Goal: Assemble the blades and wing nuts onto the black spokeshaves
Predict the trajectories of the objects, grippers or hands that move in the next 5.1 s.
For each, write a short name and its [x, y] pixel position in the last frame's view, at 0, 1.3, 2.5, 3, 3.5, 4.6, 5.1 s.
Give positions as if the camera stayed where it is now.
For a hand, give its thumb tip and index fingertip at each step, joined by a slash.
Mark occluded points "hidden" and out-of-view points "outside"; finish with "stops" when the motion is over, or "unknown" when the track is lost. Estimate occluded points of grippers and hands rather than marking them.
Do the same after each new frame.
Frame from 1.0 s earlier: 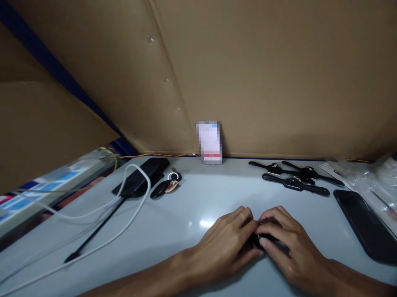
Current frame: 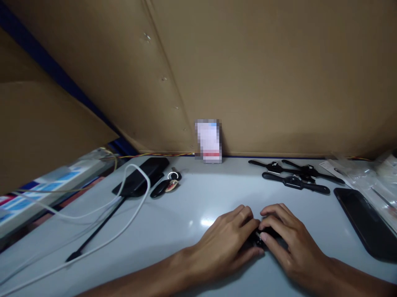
black spokeshave: [258, 238] [260, 238] [260, 238] [259, 237] [261, 237] [248, 225] [244, 196]
silver wing nut: [259, 236] [261, 235] [263, 236] [261, 233] [263, 228] [252, 218] hidden
left hand: [260, 252]/[258, 237] [260, 250]/[258, 236] [261, 248]/[258, 238] [259, 245]/[257, 238] [261, 248]/[258, 234] [254, 234]/[256, 215] [232, 190]/[235, 191]
right hand: [264, 232]/[259, 237] [268, 227]/[261, 236] [264, 236]/[262, 237] [264, 233]/[258, 235] [266, 224]/[264, 231] [264, 244]/[250, 233] [263, 260]/[252, 248]

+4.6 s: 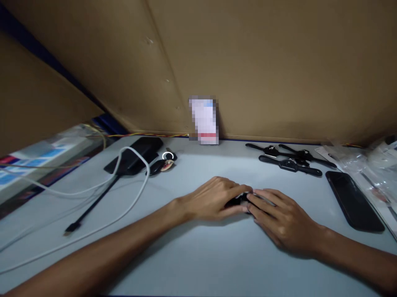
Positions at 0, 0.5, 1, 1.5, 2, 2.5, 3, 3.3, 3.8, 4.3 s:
black spokeshave: [244, 199] [241, 175] [246, 179] [258, 201] [261, 202] [272, 168] stops
black spokeshave: [271, 151] [271, 151] [271, 151] [271, 151] [271, 151] [280, 151] [255, 178] [245, 200] [241, 201] [249, 209]
slotted steel blade: hidden [253, 201] [265, 178] [274, 160] stops
left hand: [249, 209]/[252, 194] [229, 171]/[232, 173] [238, 181]/[243, 180] [244, 200]/[257, 200] [255, 237]/[270, 228] [258, 256]/[277, 220] [248, 201]/[263, 178] [252, 206]/[255, 181] [247, 205]/[240, 199] [250, 218]/[248, 204]
right hand: [259, 217]/[246, 208] [257, 230]/[247, 220] [273, 182]/[266, 183] [289, 161]/[288, 161] [284, 164]/[285, 160] [287, 161]/[290, 156] [270, 185]/[271, 184] [268, 194]/[272, 192] [293, 183]/[286, 178] [264, 208]/[257, 208]

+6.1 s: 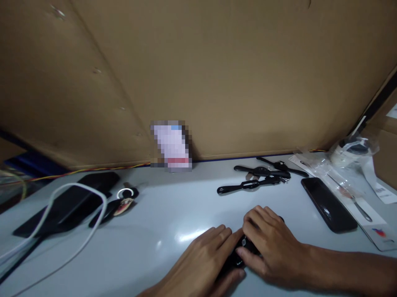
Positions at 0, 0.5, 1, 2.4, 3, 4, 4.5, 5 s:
black spokeshave: [241, 250] [241, 250] [241, 250] [241, 252] [240, 254] [241, 235] stops
black blade clamp plate: [241, 248] [241, 248] [240, 249] [241, 249] [239, 251] [240, 233] stops
silver wing nut: [244, 242] [244, 242] [242, 241] [242, 242] [240, 252] [242, 229] [238, 229] [240, 235]
left hand: [236, 268]/[247, 238] [236, 266]/[249, 234] [235, 265]/[243, 249] [235, 265]/[244, 247] [237, 265]/[246, 242] [234, 246]/[241, 227] stops
right hand: [236, 250]/[241, 237] [237, 248]/[242, 237] [245, 242]/[240, 242] [245, 239]/[240, 243] [243, 244]/[246, 253] [250, 229]/[248, 238] [248, 232]/[236, 234] [246, 237]/[240, 242]

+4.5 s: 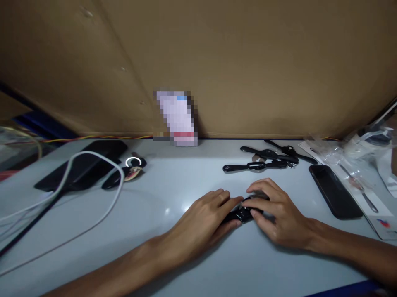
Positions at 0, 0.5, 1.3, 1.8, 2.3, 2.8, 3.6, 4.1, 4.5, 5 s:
black blade clamp plate: [244, 209] [244, 209] [244, 209] [244, 209] [247, 208] [250, 206] [250, 206] [248, 205] [249, 207] [265, 183]
silver wing nut: [243, 205] [245, 211] [244, 209] [244, 205] [249, 204] [249, 202] [250, 202] [252, 203] [267, 190] [281, 177]
left hand: [237, 219]/[243, 205] [236, 219]/[244, 203] [236, 219]/[241, 206] [236, 218]/[242, 205] [240, 217]/[240, 209] [238, 216]/[234, 217] [236, 215]/[234, 217] [237, 215]/[234, 215] [239, 223]/[235, 224] [237, 217]/[236, 222]
right hand: [253, 209]/[242, 210] [251, 213]/[245, 217] [256, 212]/[243, 217] [252, 208]/[243, 209] [250, 203]/[256, 207] [262, 194]/[254, 197] [263, 200]/[248, 177] [258, 201]/[244, 180] [248, 206]/[240, 202] [294, 153]/[290, 152]

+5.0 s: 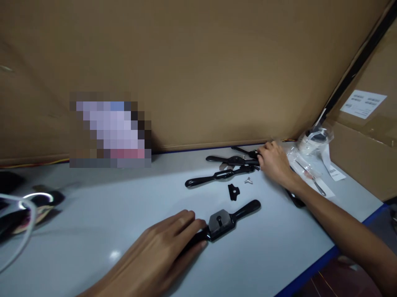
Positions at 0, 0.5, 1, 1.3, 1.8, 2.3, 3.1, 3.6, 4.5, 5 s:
black spokeshave: [221, 226] [222, 224] [218, 216] [215, 213] [212, 211] [225, 230] [224, 233] [215, 212] [197, 194] [196, 194]
black spokeshave: [255, 154] [257, 155] [258, 155] [259, 155] [258, 154] [259, 154] [258, 154] [259, 154] [229, 187] [212, 217]
slotted steel blade: [220, 220] [221, 219] [216, 213] [213, 210] [217, 202] [221, 194] stops
left hand: [203, 236]/[204, 240] [202, 236]/[224, 221] [198, 230]/[216, 213] [194, 226]/[205, 222] [187, 222]/[197, 224] [202, 245]/[210, 241] [198, 236]/[215, 228] [191, 218]/[202, 210] [166, 190]/[178, 183] [200, 227]/[209, 209]
right hand: [259, 156]/[256, 155] [262, 157]/[258, 150] [262, 159]/[263, 153] [262, 159]/[265, 155] [263, 159]/[266, 156] [266, 158]/[266, 157] [266, 158]/[265, 157] [263, 158]/[265, 156] [243, 187]/[243, 185] [231, 215]/[225, 210]

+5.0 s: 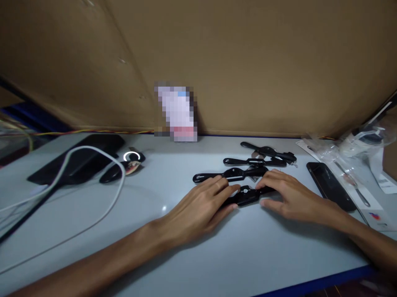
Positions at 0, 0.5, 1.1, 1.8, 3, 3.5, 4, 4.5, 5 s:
black spokeshave: [247, 196] [248, 201] [245, 204] [246, 204] [248, 205] stops
silver wing nut: [246, 191] [247, 196] [246, 199] [246, 198] [247, 200] stops
left hand: [235, 203]/[243, 190] [232, 204]/[246, 197] [231, 205]/[248, 200] [230, 205]/[248, 199] [230, 208]/[247, 210] [230, 208]/[246, 198] [232, 212]/[255, 195] [233, 210]/[246, 209] [233, 211]/[249, 192]
right hand: [262, 200]/[256, 194] [250, 197]/[248, 193] [249, 197]/[247, 200] [248, 197]/[247, 201] [252, 191]/[253, 203] [254, 187]/[252, 197] [254, 189]/[252, 199] [253, 190]/[252, 201] [260, 196]/[246, 202]

